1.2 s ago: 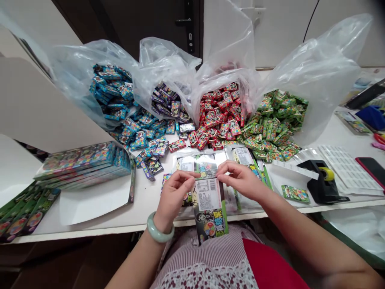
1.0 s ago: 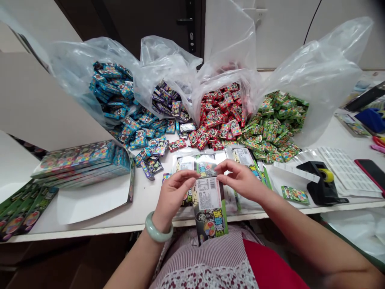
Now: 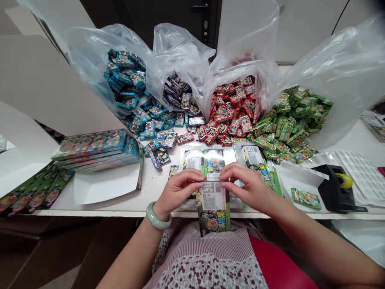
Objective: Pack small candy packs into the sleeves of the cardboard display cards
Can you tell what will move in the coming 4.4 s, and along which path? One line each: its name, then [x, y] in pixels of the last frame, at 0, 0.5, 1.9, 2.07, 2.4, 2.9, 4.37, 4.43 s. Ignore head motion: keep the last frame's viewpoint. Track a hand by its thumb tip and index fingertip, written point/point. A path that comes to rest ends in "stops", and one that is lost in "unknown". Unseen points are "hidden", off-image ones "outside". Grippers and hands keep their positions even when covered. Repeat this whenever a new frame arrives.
black and green printed card sleeve: [214, 206] [216, 204] hidden [219, 195] [223, 197] [229, 203] [195, 164] [197, 164]
right hand: [223, 185]/[222, 183] [225, 180]/[224, 179] [292, 157]/[291, 158] [294, 155]/[292, 155] [304, 151]/[302, 152] [235, 175]/[239, 175] [289, 129]/[290, 128] [288, 131]/[292, 128]

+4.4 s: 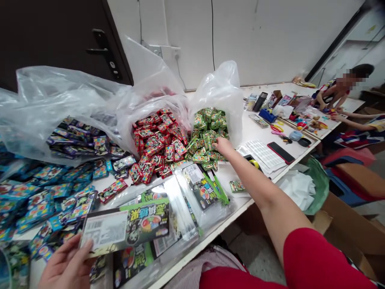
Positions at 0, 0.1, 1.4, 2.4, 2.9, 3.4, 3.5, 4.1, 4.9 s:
black and green printed card sleeve: [128, 228] [131, 226] [140, 235] [149, 235] [123, 239] [113, 240] [109, 246] [107, 260] [127, 255]
green candy pack: [214, 144] [213, 145] [189, 181] [172, 219] hidden hidden hidden hidden hidden
red candy pack: hidden hidden hidden hidden hidden [171, 150] [171, 150] [169, 205] [149, 229]
left hand: [94, 238]/[86, 230] [98, 237]/[89, 230] [120, 251]/[110, 236] [152, 255]/[144, 216] [131, 255]/[116, 223] [119, 256]/[101, 226] [116, 257]/[96, 228] [117, 272]/[99, 240] [135, 276]/[122, 233]
right hand: [212, 144]/[212, 142] [212, 145]/[214, 142] [191, 191]/[189, 173] [178, 230]/[159, 211] [164, 175]/[163, 169] [169, 153]/[171, 148] [170, 151]/[171, 147] [177, 211]/[158, 199] [158, 246]/[131, 225]

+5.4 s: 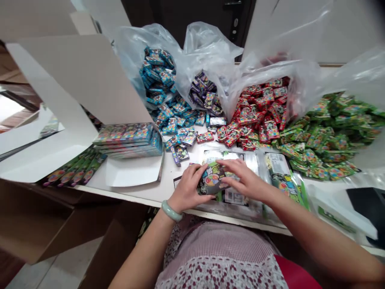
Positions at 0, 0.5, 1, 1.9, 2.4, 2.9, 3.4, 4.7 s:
black and green printed card sleeve: [208, 179] [175, 198] [180, 189] [202, 182] [208, 182] [183, 181] [176, 183] [211, 182]
purple candy pack: [182, 153] [174, 156] [212, 158] [235, 164] [223, 174] hidden hidden hidden
blue candy pack: [171, 143] [171, 143] [171, 143] [171, 143] [171, 143] [171, 143] [177, 139] [233, 179]
left hand: [211, 197]/[207, 165] [179, 218]/[174, 182] [181, 203]/[178, 174] [202, 196]/[200, 167] [208, 200]/[204, 168] [191, 196]/[180, 164] [181, 199]/[171, 169] [211, 199]/[211, 169]
right hand: [224, 175]/[218, 161] [172, 161]/[174, 150] [219, 159]/[216, 155] [234, 176]/[232, 155] [222, 194]/[215, 165] [191, 149]/[185, 145] [179, 136]/[180, 132] [238, 190]/[226, 170]

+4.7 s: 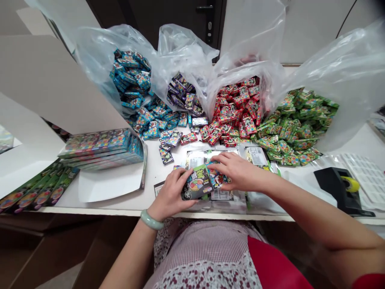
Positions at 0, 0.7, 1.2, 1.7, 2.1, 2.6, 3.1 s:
black and green printed card sleeve: [195, 184] [205, 177] [219, 203] [219, 201] [218, 202] [217, 204] [214, 206]
blue candy pack: [216, 177] [213, 160] hidden hidden hidden hidden hidden
left hand: [196, 200]/[194, 170] [210, 187]/[196, 160] [212, 193]/[204, 170] [209, 191]/[205, 173] [204, 177]/[205, 178] [208, 181]/[207, 180] [205, 181]/[205, 185]
right hand: [221, 187]/[208, 170] [219, 177]/[215, 158] [225, 189]/[219, 178] [229, 182]/[230, 170] [228, 178]/[227, 167] [222, 181]/[221, 179] [221, 180]/[222, 184]

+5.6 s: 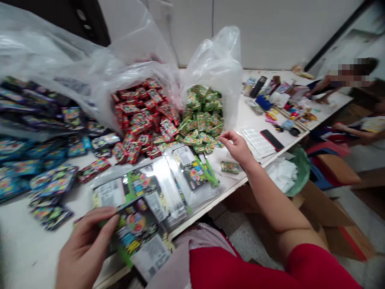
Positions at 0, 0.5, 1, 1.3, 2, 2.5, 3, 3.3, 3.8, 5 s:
black and green printed card sleeve: [142, 239] [130, 253] [127, 254] [127, 257] hidden hidden hidden hidden hidden hidden
left hand: [118, 216]/[117, 212] [108, 229]/[113, 229] [121, 222]/[111, 225] [123, 233]/[108, 224] unknown
right hand: [221, 139]/[221, 140] [121, 214]/[121, 217] [120, 210]/[121, 214] [119, 223]/[125, 219] outside outside unknown

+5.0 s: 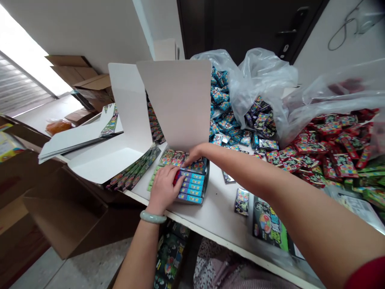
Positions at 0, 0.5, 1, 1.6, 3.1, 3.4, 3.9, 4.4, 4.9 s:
stack of filled candy sleeves: [180, 187] [181, 188] [185, 183] [203, 188] stops
stack of filled candy sleeves: [183, 161] [182, 162] [189, 158] [206, 161] stops
black and green printed card sleeve: hidden hidden [275, 225] [289, 200] [304, 196] [305, 203] [302, 223] [320, 242] [296, 216]
left hand: [184, 177]/[182, 169] [183, 177]/[182, 169] [181, 169]/[179, 158] [301, 222]/[292, 199] [291, 186]/[283, 174] [308, 203]/[295, 192] [303, 201]/[291, 193] [310, 210]/[298, 200] [293, 193]/[278, 187]
right hand: [183, 168]/[186, 159] [186, 167]/[180, 154] [205, 158]/[198, 152] [329, 201]/[320, 192] [336, 198]/[319, 173] [330, 204]/[318, 201] [321, 220]/[320, 221] [334, 216]/[331, 212] [317, 256]/[322, 252]

